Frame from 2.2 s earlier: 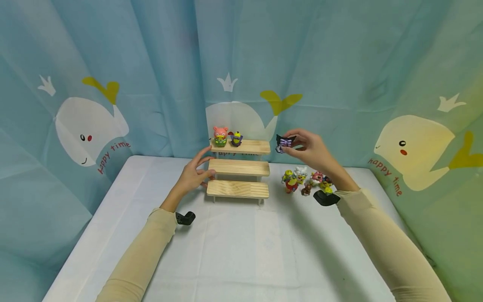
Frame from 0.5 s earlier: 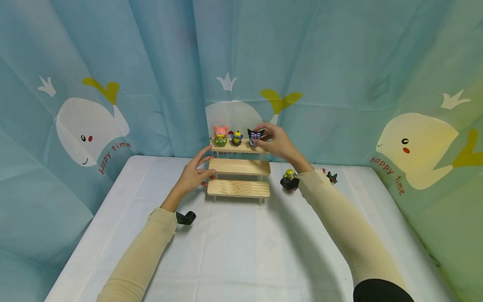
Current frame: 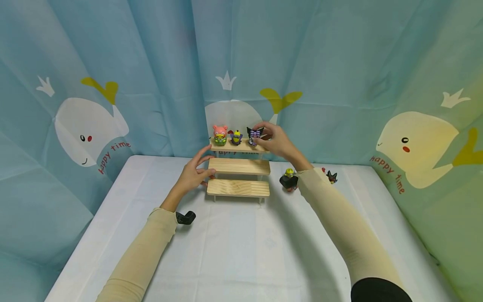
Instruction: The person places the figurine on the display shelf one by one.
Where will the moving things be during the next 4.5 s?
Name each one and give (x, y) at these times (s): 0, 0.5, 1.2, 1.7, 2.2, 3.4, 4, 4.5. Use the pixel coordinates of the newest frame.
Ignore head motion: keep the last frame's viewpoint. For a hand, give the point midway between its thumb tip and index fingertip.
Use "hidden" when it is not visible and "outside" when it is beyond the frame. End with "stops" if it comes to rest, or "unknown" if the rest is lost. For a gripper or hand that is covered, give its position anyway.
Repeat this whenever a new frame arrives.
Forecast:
right hand: (262, 135) (262, 135) (271, 135) (284, 136) (301, 142) (340, 176) (342, 187) (340, 189)

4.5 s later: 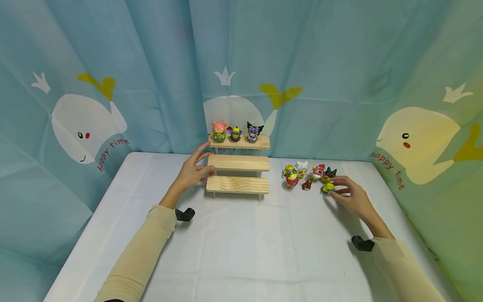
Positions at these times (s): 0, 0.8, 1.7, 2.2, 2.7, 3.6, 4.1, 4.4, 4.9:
yellow-green figurine with blue band: (328, 188) (328, 189) (329, 187) (332, 177) (330, 171) (302, 165) (272, 155) (252, 154) (231, 154)
right hand: (339, 186) (337, 188) (339, 186) (343, 176) (340, 170) (312, 162) (282, 152) (262, 151) (240, 151)

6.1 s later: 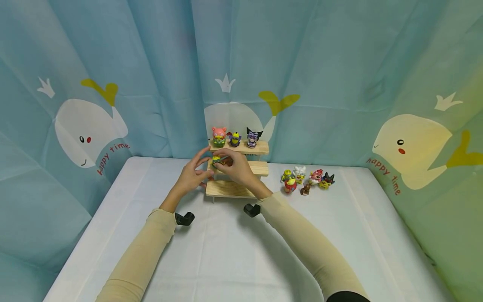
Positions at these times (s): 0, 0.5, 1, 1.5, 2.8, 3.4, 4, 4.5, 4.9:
right hand: (223, 159) (223, 160) (223, 160) (225, 159) (244, 161) (271, 165) (307, 177) (321, 182) (323, 183)

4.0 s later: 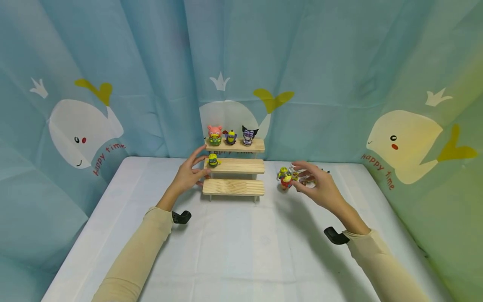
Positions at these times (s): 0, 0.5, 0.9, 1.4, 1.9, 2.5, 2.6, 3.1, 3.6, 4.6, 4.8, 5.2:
small brown animal figurine: (301, 186) (301, 186) (301, 186) (301, 186) (301, 186) (301, 186) (301, 186) (301, 186) (301, 186) (304, 186) (307, 185) (311, 184)
right hand: (303, 174) (316, 178) (318, 180) (318, 183) (315, 185) (311, 185) (311, 185) (311, 185) (312, 185) (316, 185) (318, 184) (322, 184)

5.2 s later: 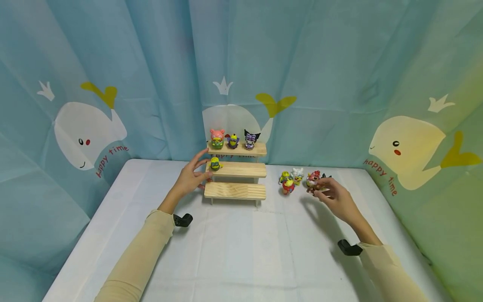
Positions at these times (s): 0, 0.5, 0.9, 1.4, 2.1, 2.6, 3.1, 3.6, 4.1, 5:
small brown animal figurine: (312, 188) (316, 185) (317, 184) (315, 183) (297, 173) (278, 165) (261, 161) (245, 161) (235, 162) (231, 164)
right hand: (324, 188) (326, 186) (328, 184) (325, 184) (307, 174) (287, 165) (270, 162) (253, 160) (244, 161) (240, 162)

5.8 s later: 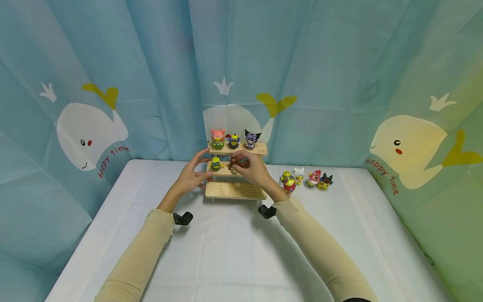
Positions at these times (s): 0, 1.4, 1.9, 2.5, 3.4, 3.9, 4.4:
right hand: (241, 161) (255, 164) (280, 170) (304, 175) (305, 182) (301, 183) (298, 184)

